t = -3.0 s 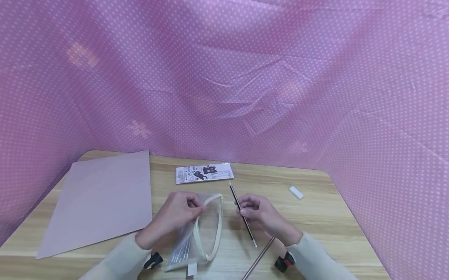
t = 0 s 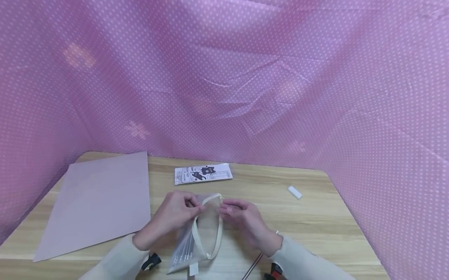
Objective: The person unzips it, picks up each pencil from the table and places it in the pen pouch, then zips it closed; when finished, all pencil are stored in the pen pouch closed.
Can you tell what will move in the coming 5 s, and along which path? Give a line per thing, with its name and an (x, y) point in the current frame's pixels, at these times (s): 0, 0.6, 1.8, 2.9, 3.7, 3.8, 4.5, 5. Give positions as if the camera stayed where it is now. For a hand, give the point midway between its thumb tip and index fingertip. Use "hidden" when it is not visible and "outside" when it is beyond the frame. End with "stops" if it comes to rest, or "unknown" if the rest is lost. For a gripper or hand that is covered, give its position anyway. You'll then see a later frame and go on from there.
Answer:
pink striped pencil: (256, 261) (256, 261) (235, 222) (216, 230) (206, 229) (206, 229) hidden hidden
right hand: (222, 205) (246, 245) (233, 224) (206, 215) (199, 208) (198, 208) (194, 214) (196, 214)

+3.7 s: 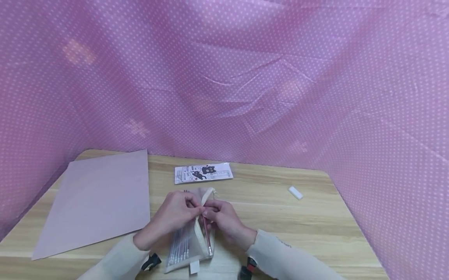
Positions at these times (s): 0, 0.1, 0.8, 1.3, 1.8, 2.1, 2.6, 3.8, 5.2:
clear mesh zip pouch with cream trim: (192, 233) (192, 233) (194, 235) (193, 235) (193, 235) (194, 235) (195, 236) (196, 235) (204, 234)
left hand: (199, 210) (199, 210) (202, 211) (201, 211) (201, 212) (200, 211) (202, 212) (211, 194) (211, 189)
right hand: (199, 208) (198, 208) (194, 214) (196, 214) (205, 208) (216, 202) (225, 195) (219, 196) (216, 194)

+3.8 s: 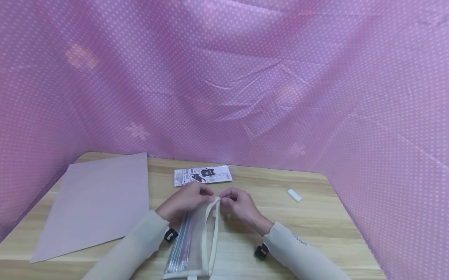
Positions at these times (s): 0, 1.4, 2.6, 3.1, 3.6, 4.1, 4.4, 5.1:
clear mesh zip pouch with cream trim: (196, 237) (203, 236) (204, 233) (199, 232) (203, 231) (213, 224) (220, 221) (221, 224)
left hand: (211, 196) (210, 191) (206, 187) (203, 185) (201, 184) (193, 180) (190, 186) (183, 204)
right hand: (218, 198) (216, 196) (219, 228) (220, 254) (224, 242) (238, 231) (251, 214) (246, 205)

